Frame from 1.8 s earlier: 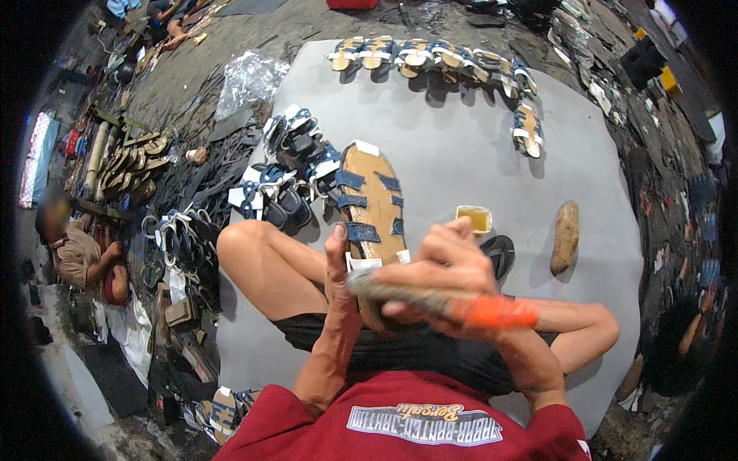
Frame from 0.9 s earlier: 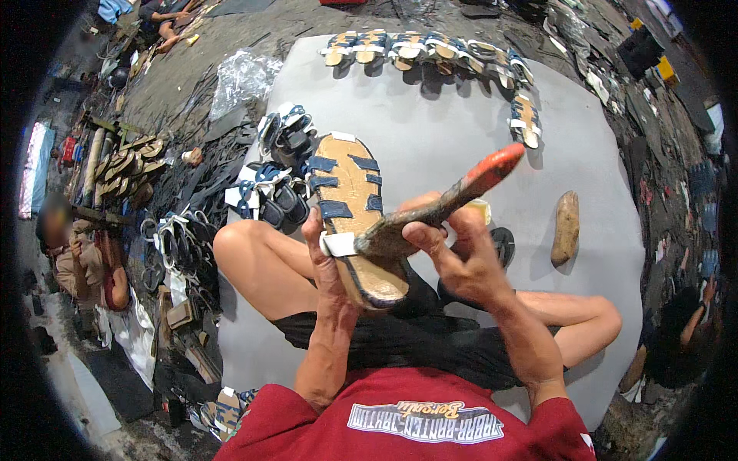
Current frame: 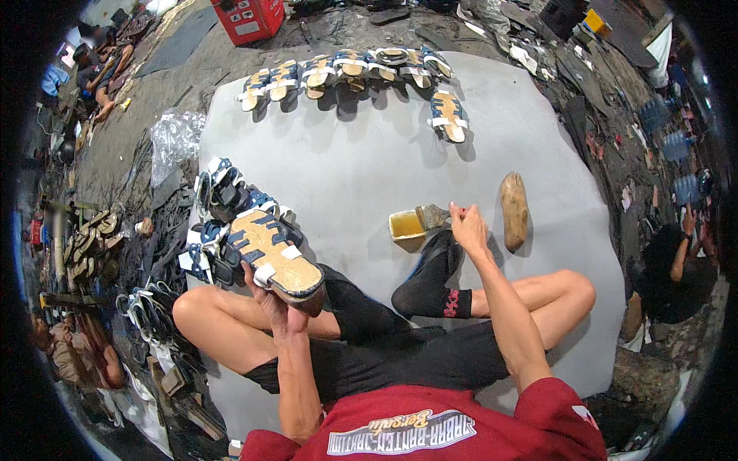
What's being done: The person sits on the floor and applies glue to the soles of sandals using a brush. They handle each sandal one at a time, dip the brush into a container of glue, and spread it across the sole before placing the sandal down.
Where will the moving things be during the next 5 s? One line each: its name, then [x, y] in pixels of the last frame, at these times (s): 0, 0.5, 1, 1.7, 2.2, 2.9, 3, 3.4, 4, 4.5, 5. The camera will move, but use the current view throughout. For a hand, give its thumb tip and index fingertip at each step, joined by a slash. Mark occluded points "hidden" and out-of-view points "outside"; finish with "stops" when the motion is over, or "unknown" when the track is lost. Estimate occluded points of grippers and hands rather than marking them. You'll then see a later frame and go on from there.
navy and white strapped sandal: [272, 254] [364, 229] [395, 232] [400, 128] [394, 114] stops
wooden shoe last: [307, 302] hidden hidden [413, 237] [443, 216] [392, 263] [387, 270] [341, 261] [338, 280] [301, 314] [324, 304]
blue and white strapped sandal: [223, 256] [223, 256] [223, 256] [223, 256] [223, 256] [223, 256] [221, 247] [202, 242] [236, 251] [221, 312] [257, 305]
left hand: [242, 269]/[261, 242] [311, 239]/[327, 224] [336, 216]/[353, 208] [380, 102]/[383, 106] [308, 166]/[314, 165] [243, 257]/[255, 259] [236, 252]/[244, 253] [256, 247]/[250, 240] [273, 293]/[273, 251] [266, 297]/[280, 283] [241, 319]/[258, 285]
right hand: [442, 209]/[458, 206] [382, 286]/[394, 249] [410, 289]/[433, 244] [424, 273]/[441, 248] [481, 256]/[436, 251] [409, 291]/[402, 270] [402, 296]/[401, 270] [370, 306]/[377, 251] [341, 291]/[344, 264] [291, 318]/[296, 272] [326, 278]/[324, 255]

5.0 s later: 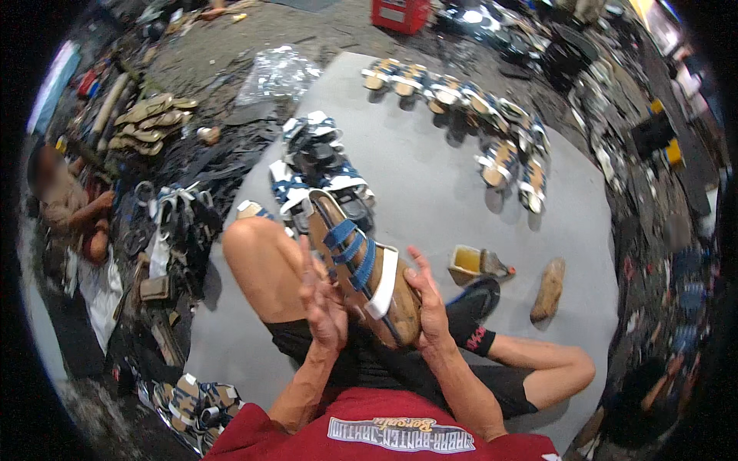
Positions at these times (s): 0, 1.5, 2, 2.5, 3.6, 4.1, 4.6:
glue brush with orange handle: [496, 266] [496, 254] [522, 248] [513, 273] [545, 241] [471, 272] [482, 267]
wooden shoe last: [386, 294] [376, 337] hidden hidden hidden hidden hidden
blue and white strapped sandal: [357, 267] [391, 276] [437, 290] [446, 288] [418, 298] [426, 311] [420, 310]
left hand: [302, 271]/[325, 248] [347, 250]/[390, 257] [375, 260]/[407, 262] [388, 283]/[414, 262] [356, 277]/[397, 271] [390, 268]/[422, 278] [387, 265]/[413, 272]
right hand: [405, 272]/[402, 251] [481, 257]/[486, 256] [523, 246]/[504, 248] [483, 273]/[488, 264] [506, 238]/[504, 229] [440, 283]/[440, 260] [454, 282]/[457, 267]

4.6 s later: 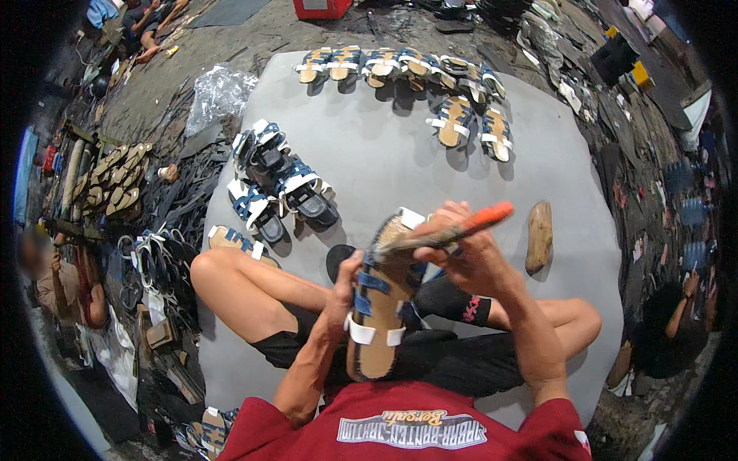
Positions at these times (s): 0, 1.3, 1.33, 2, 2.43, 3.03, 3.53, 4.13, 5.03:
glue brush with orange handle: [442, 235] [483, 201] [481, 204] [475, 222] [459, 210] [430, 200] [427, 210] [446, 214] [421, 246]
blue and white strapped sandal: [384, 296] [345, 283] [347, 282] [316, 250] [376, 267] [386, 276] [377, 276] [337, 263] [374, 270]
left hand: [352, 253]/[384, 254] [297, 249]/[346, 242] [300, 246]/[348, 241] [280, 264]/[322, 235] [329, 252]/[380, 251] [351, 264]/[375, 248] [327, 264]/[365, 258] [300, 266]/[346, 254] [325, 258]/[359, 250]
right hand: [419, 258]/[419, 240] [461, 215]/[460, 209] [462, 214]/[462, 207] [467, 222]/[469, 229] [446, 213]/[435, 206] [397, 219]/[396, 203] [392, 233]/[391, 220] [419, 239]/[414, 221] [392, 265]/[389, 248]

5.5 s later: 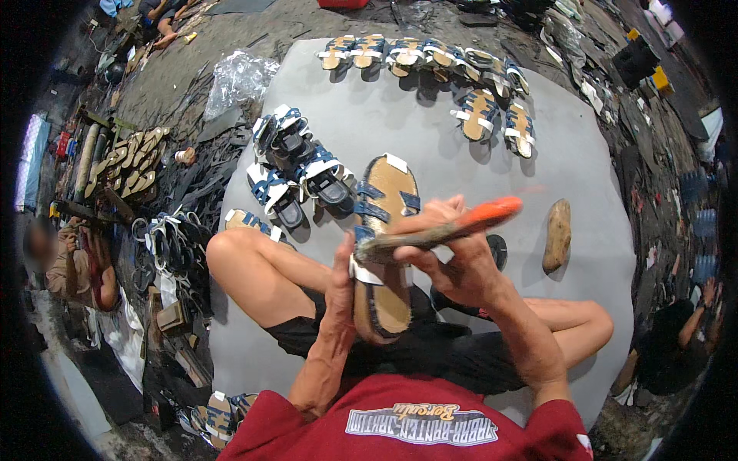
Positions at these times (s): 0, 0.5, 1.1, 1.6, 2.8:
glue brush with orange handle: [438, 233] [457, 232] [448, 271] [482, 218] [484, 228]
blue and white strapped sandal: [384, 248] [350, 245] [353, 241] [367, 241] [346, 227]
left hand: [337, 237]/[371, 229] [311, 252]/[348, 232] [313, 238]/[351, 224] [321, 235]/[357, 223] [305, 223]/[337, 203]
right hand: [404, 254]/[402, 237] [425, 251]/[428, 232] [420, 281]/[417, 261] [432, 240]/[430, 224] [437, 254]/[434, 236]

